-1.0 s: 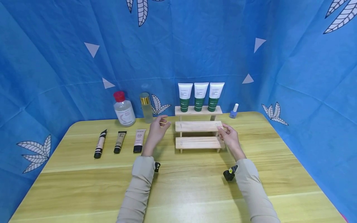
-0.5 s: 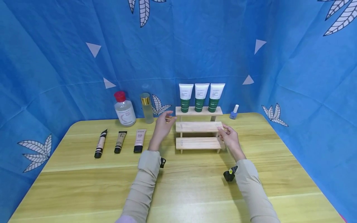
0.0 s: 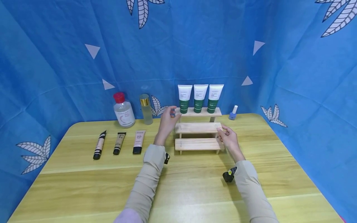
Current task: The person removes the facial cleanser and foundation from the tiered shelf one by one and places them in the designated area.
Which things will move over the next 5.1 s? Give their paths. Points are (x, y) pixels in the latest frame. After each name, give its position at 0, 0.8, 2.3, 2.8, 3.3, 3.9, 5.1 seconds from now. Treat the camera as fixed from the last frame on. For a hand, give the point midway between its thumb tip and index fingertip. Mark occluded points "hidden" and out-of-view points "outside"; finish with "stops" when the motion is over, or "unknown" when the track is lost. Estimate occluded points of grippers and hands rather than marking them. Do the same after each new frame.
white and green cleanser tube: (184, 98) (184, 99) (171, 107) (163, 111) (155, 120) (141, 126) (119, 157)
left hand: (180, 110) (185, 105) (175, 111) (169, 117) (161, 127) (148, 134) (121, 165)

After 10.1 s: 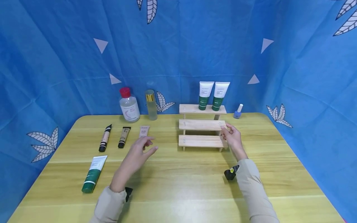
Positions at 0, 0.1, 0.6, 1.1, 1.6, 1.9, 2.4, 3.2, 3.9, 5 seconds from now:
white and green cleanser tube: (205, 95) (205, 95) (205, 95) (205, 95) (205, 95) (205, 95) (205, 95) (204, 96) (204, 96) (195, 101)
left hand: (158, 142) (163, 140) (176, 130) (183, 124) (192, 116) (195, 113) (200, 107) (203, 102) (204, 101) (195, 106)

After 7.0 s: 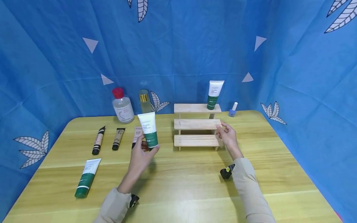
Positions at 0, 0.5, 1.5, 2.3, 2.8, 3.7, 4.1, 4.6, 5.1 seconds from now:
white and green cleanser tube: (149, 130) (138, 137) (114, 164) (107, 171) (105, 173) (104, 174) stops
left hand: (155, 139) (143, 147) (117, 176) (108, 183) (107, 182) (105, 178) (107, 169) (126, 162) (144, 157)

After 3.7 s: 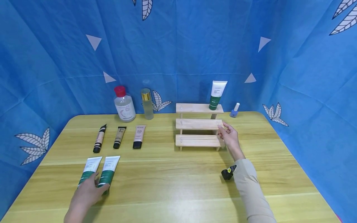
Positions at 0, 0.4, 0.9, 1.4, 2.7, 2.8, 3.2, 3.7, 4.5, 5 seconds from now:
left hand: (106, 177) (108, 167) (128, 160) (146, 156) (179, 136) (182, 134) (191, 129) (201, 120) (209, 105) (213, 100)

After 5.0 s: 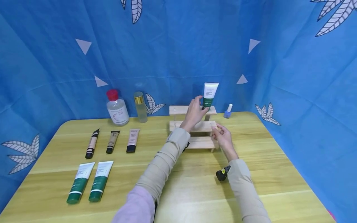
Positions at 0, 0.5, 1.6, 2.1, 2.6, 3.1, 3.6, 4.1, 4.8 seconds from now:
white and green cleanser tube: (209, 97) (209, 96) (201, 101) (192, 107) (181, 115) (170, 125) (156, 134) (144, 147) (130, 160)
left hand: (206, 101) (208, 100) (202, 106) (195, 111) (185, 121) (176, 131) (162, 140) (149, 152) (132, 167)

